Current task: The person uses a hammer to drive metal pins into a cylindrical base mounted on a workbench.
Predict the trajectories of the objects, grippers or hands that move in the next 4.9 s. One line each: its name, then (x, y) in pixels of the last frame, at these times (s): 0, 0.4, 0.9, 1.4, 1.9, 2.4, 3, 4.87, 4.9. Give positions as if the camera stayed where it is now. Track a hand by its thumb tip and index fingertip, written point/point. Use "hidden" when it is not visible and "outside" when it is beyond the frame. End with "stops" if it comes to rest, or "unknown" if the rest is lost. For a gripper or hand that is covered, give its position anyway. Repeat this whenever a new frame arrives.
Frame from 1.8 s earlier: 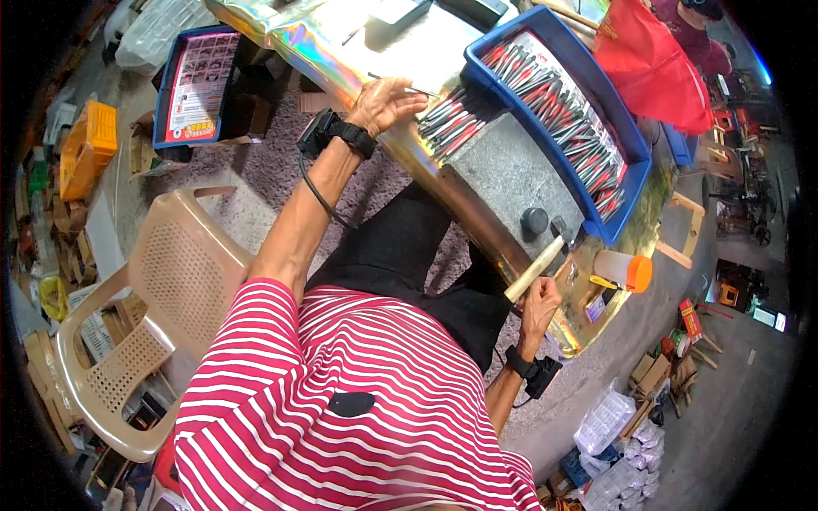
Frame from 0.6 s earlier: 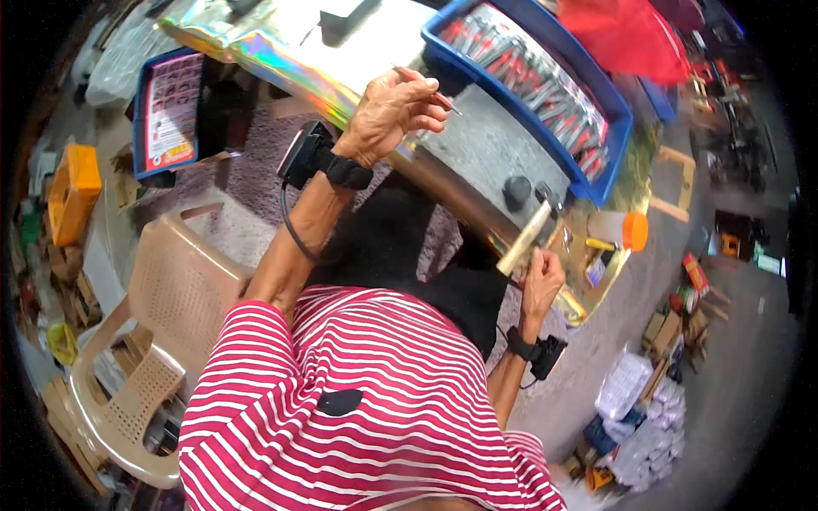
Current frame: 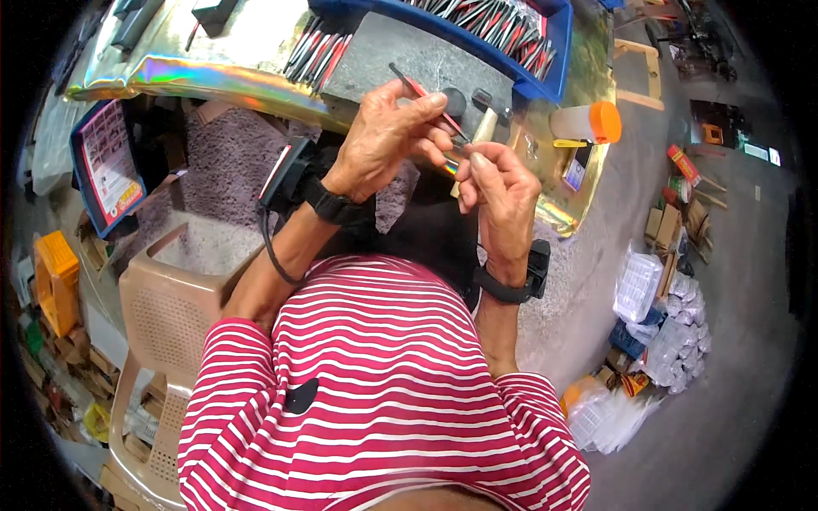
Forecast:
red and black tweezers: (428, 101) (426, 103) (424, 104) (421, 104) (420, 99) (422, 76) outside (397, 33) (401, 34)
left hand: (438, 96)/(437, 106) (436, 97)/(435, 106) (432, 100)/(436, 102) (426, 101)/(431, 97) (432, 106)/(433, 105) (436, 79)/(432, 86) outside (400, 43)/(409, 29) (405, 49)/(416, 34)
right hand: (462, 179)/(468, 176) (463, 164)/(464, 159) (469, 154)/(460, 147) (468, 157)/(459, 149) (470, 144)/(459, 151) unknown

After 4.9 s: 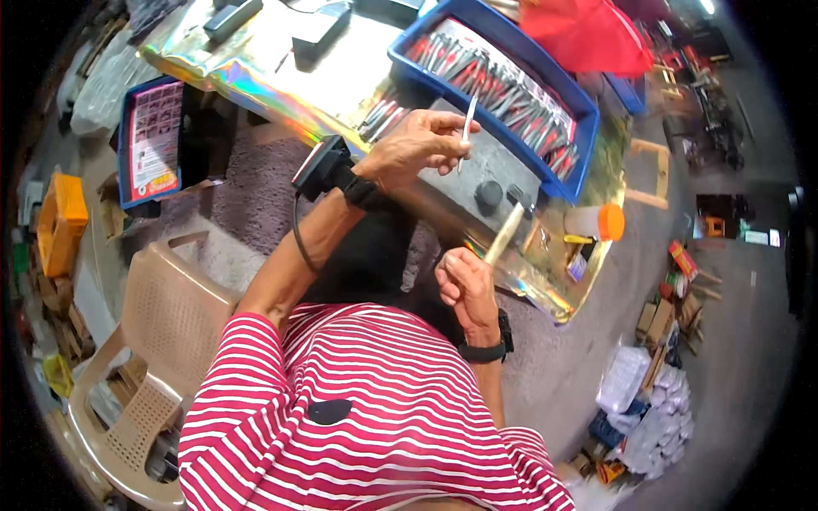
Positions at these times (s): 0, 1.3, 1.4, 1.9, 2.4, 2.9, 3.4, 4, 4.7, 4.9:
red and black tweezers: (468, 129) (496, 143) (497, 139) hidden hidden hidden hidden hidden hidden hidden
left hand: (470, 144)/(477, 131) (500, 161)/(497, 156) (503, 150)/(498, 142) (524, 121)/(519, 103) (517, 121)/(517, 102) (423, 113)/(422, 100) (365, 136)/(364, 124) (357, 115)/(364, 108) (374, 117)/(365, 104) (370, 116)/(363, 106)
right hand: (453, 256)/(447, 267) (445, 261)/(438, 267) (449, 261)/(441, 269) (525, 270)/(518, 272) (543, 253)/(537, 256) (534, 247)/(534, 248) (532, 241)/(536, 240) (541, 236)/(543, 243) (540, 235)/(541, 240) (538, 233)/(539, 233)

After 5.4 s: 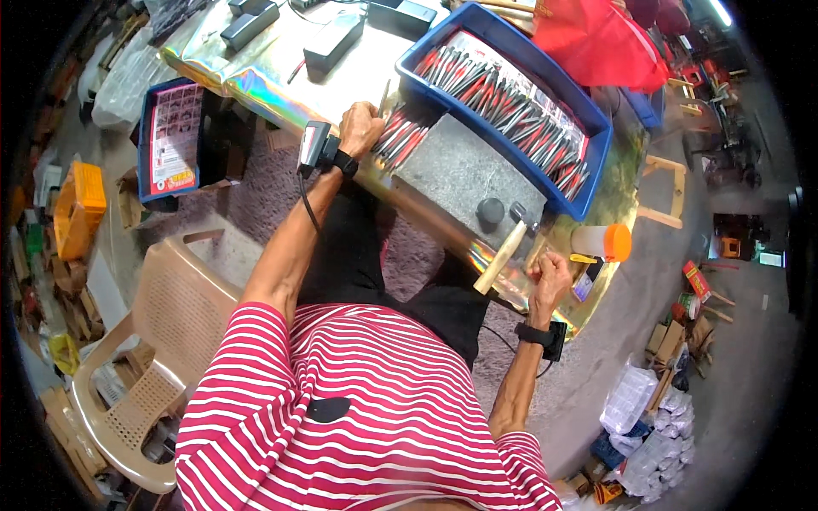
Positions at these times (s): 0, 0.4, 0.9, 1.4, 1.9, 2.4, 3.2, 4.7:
red and black tweezers: (382, 101) (374, 115) (462, 177) (474, 184) (470, 183) (455, 167) (479, 187) (501, 197)
left hand: (380, 119)/(375, 121) (393, 123)/(392, 125) (471, 178)/(483, 190) (486, 185)/(492, 191) (484, 187)/(490, 183) (483, 195)/(486, 185) (491, 205)/(492, 201) (484, 215)/(498, 207)
right hand: (543, 255)/(544, 253) (533, 230)/(529, 227) (505, 206)/(504, 204) (518, 210)/(515, 209) (515, 206)/(514, 208) (498, 209)/(494, 210) (491, 232)/(488, 217) (501, 259)/(488, 253)

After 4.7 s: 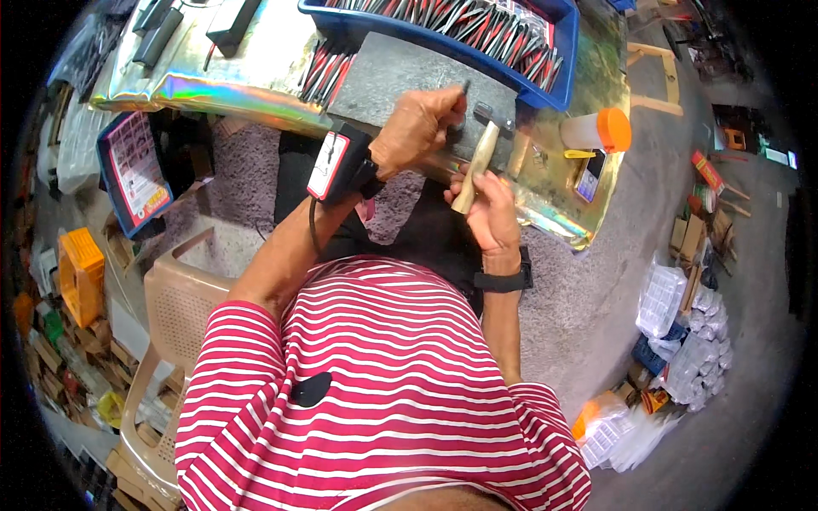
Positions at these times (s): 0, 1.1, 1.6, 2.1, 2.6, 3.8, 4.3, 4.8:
wooden-handled hammer: (482, 156) (617, 139) (556, 148) (495, 139) (489, 142) stops
red and black tweezers: (459, 101) (474, 114) (479, 115) outside hidden hidden hidden hidden
left hand: (446, 127)/(458, 114) (460, 128)/(461, 117) (462, 133)/(470, 120) (407, 23)/(403, 10) outside (268, 80)/(270, 69) (324, 70)/(315, 57) (301, 66)/(300, 56)
right hand: (481, 171)/(465, 167) (596, 187)/(595, 185) (551, 172)/(554, 181) (508, 152)/(490, 169) (489, 163)/(493, 170) (549, 168)/(551, 180) (556, 171)/(560, 183) (550, 163)/(549, 164)

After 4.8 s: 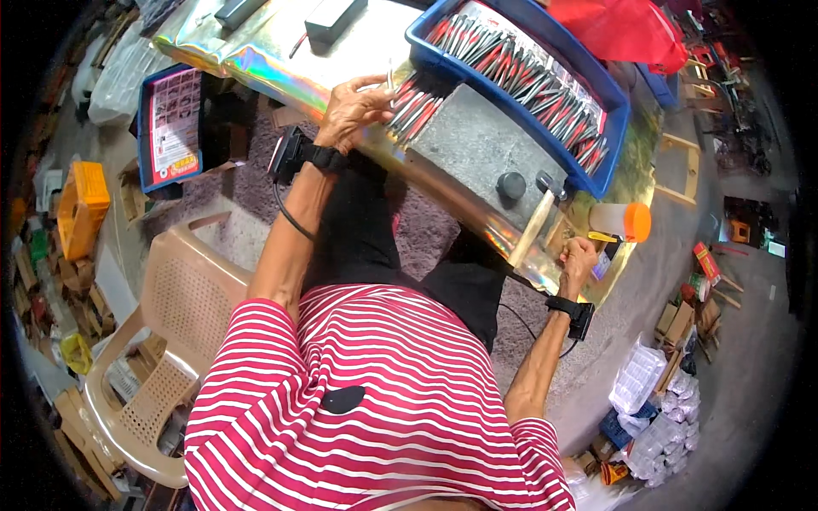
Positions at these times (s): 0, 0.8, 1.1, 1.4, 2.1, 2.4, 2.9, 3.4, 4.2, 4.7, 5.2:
wooden-handled hammer: (536, 222) (536, 222) (536, 222) (536, 222) (536, 222) (536, 222) (536, 222) (536, 222) (536, 222) (547, 221) (681, 301)
red and black tweezers: (390, 84) (491, 172) (493, 173) (489, 167) (481, 164) (487, 169) (510, 155) (510, 154) (524, 166) (531, 181) (532, 185)
left hand: (391, 92)/(387, 80) (495, 173)/(499, 169) (495, 177)/(501, 173) (494, 178)/(500, 167) (498, 188)/(498, 186) (498, 193)/(501, 191) (518, 174)/(517, 172) (513, 174)/(514, 171) (512, 183)/(521, 177) (516, 193)/(522, 185) (516, 190)/(522, 184)
right hand: (571, 239)/(570, 239) (526, 210)/(525, 197) (526, 212)/(528, 198) (520, 211)/(522, 197) (506, 212)/(514, 203) (497, 221)/(508, 211) (537, 242)/(545, 229) (536, 250)/(540, 244) (529, 244)/(525, 247) (532, 235)/(524, 235) (641, 319)/(636, 304)

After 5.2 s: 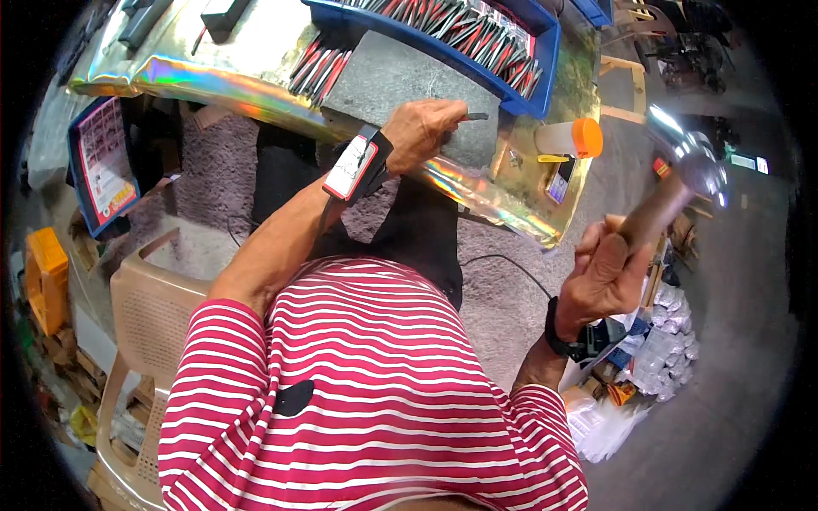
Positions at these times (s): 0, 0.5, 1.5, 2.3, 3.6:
wooden-handled hammer: (660, 204) (633, 203) (478, 155) stops
left hand: (449, 125)/(454, 118) (455, 129)/(456, 121) outside (363, 0)/outside (252, 98)/(256, 87)
right hand: (615, 234)/(606, 219) (591, 213)/(590, 214) (474, 166)/(461, 184) (513, 173)/(509, 173) (513, 165)/(514, 167)

